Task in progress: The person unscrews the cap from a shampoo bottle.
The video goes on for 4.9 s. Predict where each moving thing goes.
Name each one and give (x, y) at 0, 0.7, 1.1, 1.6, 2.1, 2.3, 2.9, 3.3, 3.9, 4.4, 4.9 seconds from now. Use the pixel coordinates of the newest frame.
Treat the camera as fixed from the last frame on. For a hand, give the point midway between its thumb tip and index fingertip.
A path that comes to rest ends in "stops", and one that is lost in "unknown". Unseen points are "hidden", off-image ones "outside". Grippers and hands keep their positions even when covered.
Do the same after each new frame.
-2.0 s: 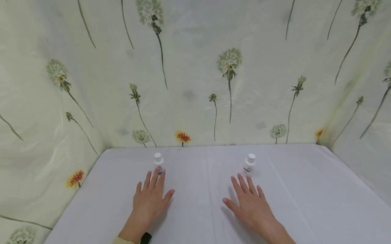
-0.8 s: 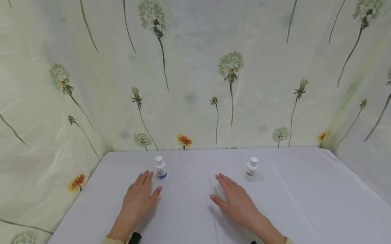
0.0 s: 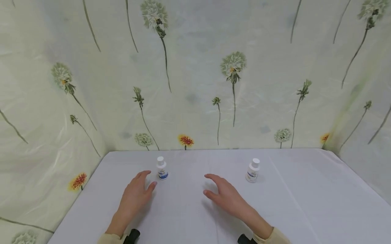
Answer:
left hand: (162, 175) (162, 174) (160, 174) (160, 173) (160, 173) (160, 172) (161, 169) (162, 166) (165, 162) (168, 160) (168, 159)
right hand: (212, 180) (204, 176) (200, 173) (196, 172) (190, 171) (190, 171) (185, 169) (182, 169) (180, 168) (177, 169) (174, 168)

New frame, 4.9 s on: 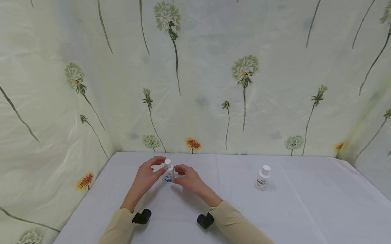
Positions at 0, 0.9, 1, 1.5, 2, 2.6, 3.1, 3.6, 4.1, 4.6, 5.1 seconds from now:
small white bottle with blue label: (169, 174) (170, 174) (170, 174) (170, 176) (172, 177) (174, 178) (179, 180) (183, 182) (190, 183) (197, 185) (203, 187)
white screw cap: (168, 163) (168, 163) (168, 163) (168, 164) (170, 164) (173, 165) (178, 166) (182, 168) (188, 169) (195, 171) (201, 173)
left hand: (175, 162) (177, 161) (177, 162) (177, 162) (179, 163) (183, 163) (187, 165) (191, 167) (197, 168) (204, 170) (210, 172)
right hand: (181, 172) (177, 172) (177, 172) (177, 174) (178, 174) (181, 175) (185, 177) (189, 178) (196, 179) (202, 181) (209, 183)

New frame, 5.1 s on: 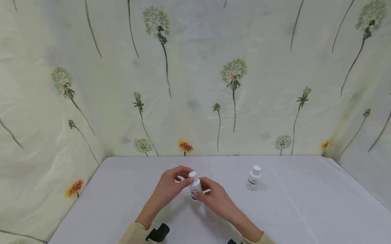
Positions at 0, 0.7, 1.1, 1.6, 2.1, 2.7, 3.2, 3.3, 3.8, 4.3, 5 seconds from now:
small white bottle with blue label: (195, 189) (204, 193) (208, 194) (213, 199) (217, 203) stops
white screw cap: (192, 175) (201, 179) (205, 181) (209, 185) (212, 190) (212, 188) (212, 189) (212, 189) (210, 190) stops
left hand: (201, 174) (210, 177) (214, 179) (218, 184) (222, 187) (222, 186) (223, 185) (224, 186) (221, 187) stops
right hand: (201, 184) (208, 188) (213, 190) (217, 195) (222, 200) stops

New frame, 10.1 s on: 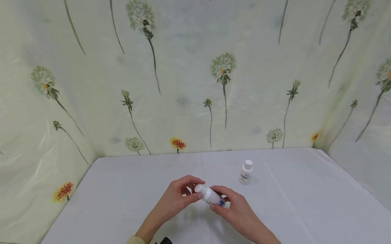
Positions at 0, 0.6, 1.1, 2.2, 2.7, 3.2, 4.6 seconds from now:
white screw cap: (200, 189) (200, 189) (200, 191) (198, 191) (198, 191) (196, 192) (192, 186)
left hand: (212, 187) (211, 187) (210, 189) (210, 189) (209, 189) (208, 190) (203, 183)

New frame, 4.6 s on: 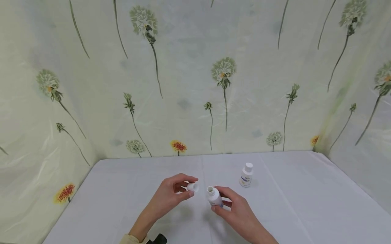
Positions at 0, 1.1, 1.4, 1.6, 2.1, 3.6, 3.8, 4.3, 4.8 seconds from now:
small white bottle with blue label: (214, 199) (214, 197) (213, 198) (211, 197) (205, 195) (187, 185) (185, 184) (178, 181) (176, 180)
white screw cap: (192, 188) (190, 191) (189, 193) (186, 193) (180, 193) (164, 187) (162, 186) (158, 185) (157, 184)
left hand: (203, 184) (200, 190) (199, 191) (196, 191) (190, 191) (174, 186) (172, 184) (168, 183) (167, 182)
right hand: (218, 194) (217, 193) (216, 195) (214, 194) (209, 191) (192, 181) (190, 180) (184, 179) (183, 178)

